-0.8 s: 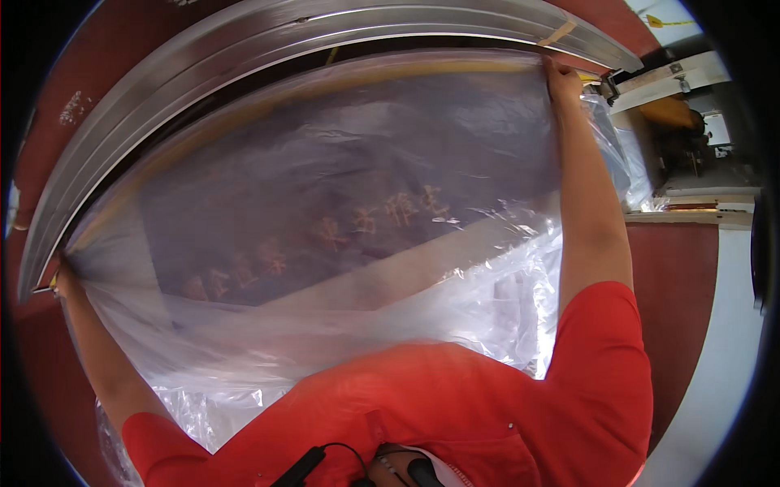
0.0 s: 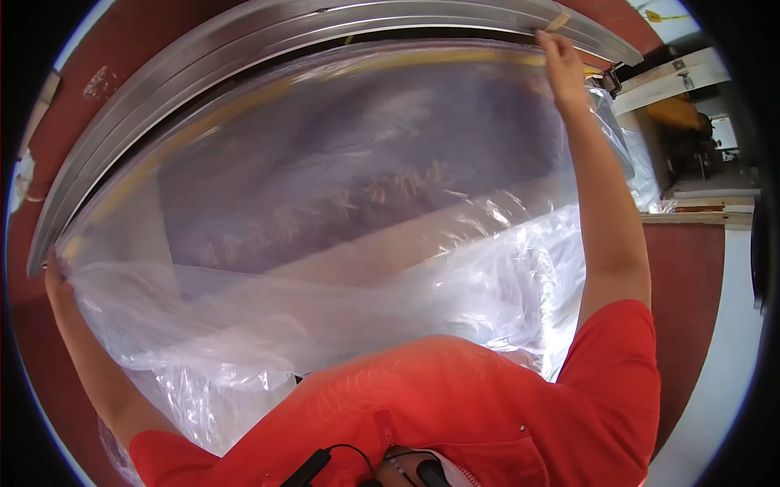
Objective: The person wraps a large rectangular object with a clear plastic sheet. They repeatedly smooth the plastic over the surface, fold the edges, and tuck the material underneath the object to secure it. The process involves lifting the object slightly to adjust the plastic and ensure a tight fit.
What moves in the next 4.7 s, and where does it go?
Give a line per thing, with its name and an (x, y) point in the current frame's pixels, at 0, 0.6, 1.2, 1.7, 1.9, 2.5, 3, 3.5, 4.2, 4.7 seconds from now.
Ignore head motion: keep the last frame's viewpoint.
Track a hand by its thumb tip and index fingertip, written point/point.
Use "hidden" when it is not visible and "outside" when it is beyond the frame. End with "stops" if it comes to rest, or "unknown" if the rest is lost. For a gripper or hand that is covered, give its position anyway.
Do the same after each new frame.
clear plastic sheet: (341, 219) (422, 265) (460, 256) (413, 245) (369, 274) (405, 257) (387, 267) (279, 294) (261, 318) (301, 335)
left hand: (57, 235)/(66, 233) (206, 147)/(203, 144) (514, 97)/(498, 99) (111, 262)/(112, 250) (76, 356)/(75, 354) (78, 256)/(76, 253) (92, 284)/(86, 280) (93, 248)/(89, 254) (95, 245)/(102, 245) (93, 242)/(93, 245)
right hand: (557, 43)/(553, 47) (416, 239)/(420, 172) (462, 252)/(490, 199) (411, 158)/(420, 132) (449, 211)/(441, 182) (665, 166)/(678, 149) (621, 166)/(632, 162) (601, 126)/(600, 110) (139, 381)/(150, 381) (740, 236)/(739, 220)

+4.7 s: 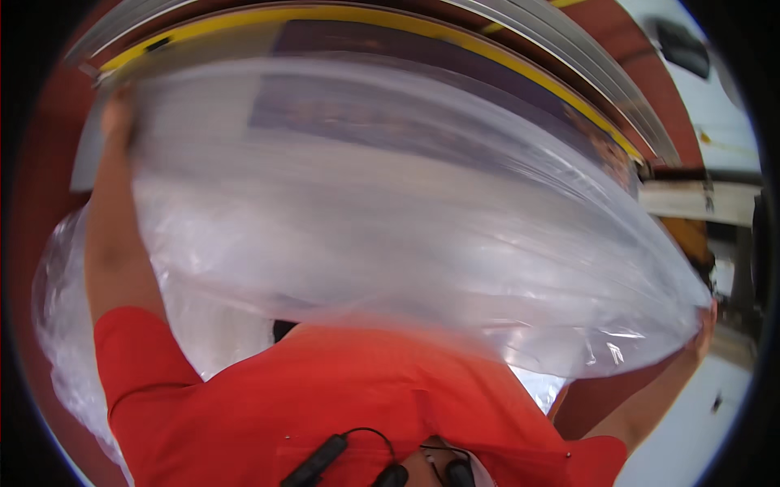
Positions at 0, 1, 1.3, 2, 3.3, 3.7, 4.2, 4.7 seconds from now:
clear plastic sheet: (378, 207) (410, 209) (414, 217) (402, 162) (373, 176) (436, 192) (379, 186) (378, 196)
left hand: (138, 78)/(133, 84) (103, 126)/(101, 131) (55, 172)/(68, 163) (132, 48)/(134, 54) (96, 100)/(93, 101) (512, 99)/(495, 95) (145, 114)/(137, 125) (88, 178)/(90, 179)
right hand: (710, 312)/(712, 301) (553, 168)/(578, 143) (565, 147)/(571, 144) (597, 119)/(596, 126) (538, 96)/(532, 99) (545, 99)/(546, 104) (516, 156)/(541, 129) (541, 111)/(552, 109)

